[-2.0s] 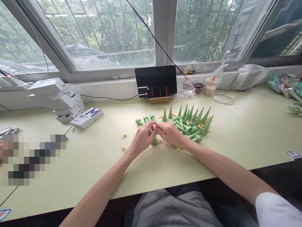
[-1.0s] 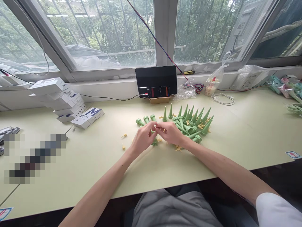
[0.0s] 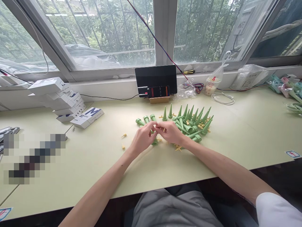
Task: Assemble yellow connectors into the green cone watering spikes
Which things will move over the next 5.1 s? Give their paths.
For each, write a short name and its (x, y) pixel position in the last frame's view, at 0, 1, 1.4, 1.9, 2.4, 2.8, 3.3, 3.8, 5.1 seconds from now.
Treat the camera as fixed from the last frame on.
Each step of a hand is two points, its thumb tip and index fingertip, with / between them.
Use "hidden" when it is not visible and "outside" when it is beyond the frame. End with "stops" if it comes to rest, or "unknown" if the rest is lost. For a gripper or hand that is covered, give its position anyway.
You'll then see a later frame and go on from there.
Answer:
green cone watering spike: (155, 141) (155, 141) (155, 141) (155, 141) (155, 141) (155, 141) (155, 137) (153, 138) (144, 124)
left hand: (155, 131)/(158, 127) (156, 132)/(159, 129) (155, 133)/(158, 133) (155, 131)/(159, 127) (150, 123)/(151, 122) (159, 135)/(157, 131) (157, 138)/(159, 139) (157, 138)/(156, 142) (153, 122)/(150, 126)
right hand: (156, 128)/(156, 132) (157, 130)/(157, 134) (156, 130)/(155, 134) (156, 130)/(156, 131) (160, 122)/(160, 122) (166, 117)/(163, 117) (166, 115)/(163, 117) (165, 117)/(162, 118) (157, 127)/(155, 128)

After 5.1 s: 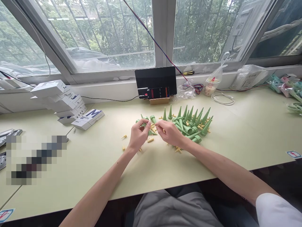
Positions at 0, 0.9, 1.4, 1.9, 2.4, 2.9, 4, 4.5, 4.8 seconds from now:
right hand: (157, 127)/(155, 129) (158, 128)/(154, 129) (157, 129)/(154, 130) (156, 129)/(153, 131) (156, 130)/(153, 131) stops

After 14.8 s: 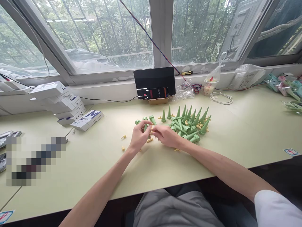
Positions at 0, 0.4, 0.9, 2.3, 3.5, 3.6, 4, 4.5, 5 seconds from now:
left hand: (152, 126)/(152, 126) (152, 126)/(153, 126) (152, 127)/(153, 126) (156, 125)/(152, 130) (152, 121)/(148, 130) (152, 121)/(148, 130) (152, 121)/(149, 130) stops

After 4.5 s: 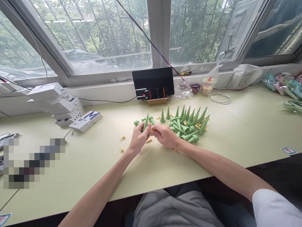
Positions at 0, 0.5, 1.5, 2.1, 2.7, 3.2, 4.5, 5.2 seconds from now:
green cone watering spike: (146, 124) (146, 124) (146, 124) (146, 124) (145, 123) (154, 133) (162, 122) (160, 121)
small yellow connector: (151, 131) hidden hidden hidden hidden hidden hidden (157, 119)
left hand: (154, 124)/(148, 131) (154, 125)/(149, 132) (153, 125)/(149, 132) (153, 125)/(149, 132) (153, 123)/(149, 131) (164, 136)/(155, 140) (166, 143)/(164, 149) (165, 145)/(161, 151)
right hand: (152, 132)/(154, 136) (152, 132)/(153, 137) (152, 132)/(155, 138) (152, 132)/(154, 138) (152, 129)/(154, 135) (157, 122)/(163, 129) (166, 112)/(167, 116) (160, 115)/(163, 118)

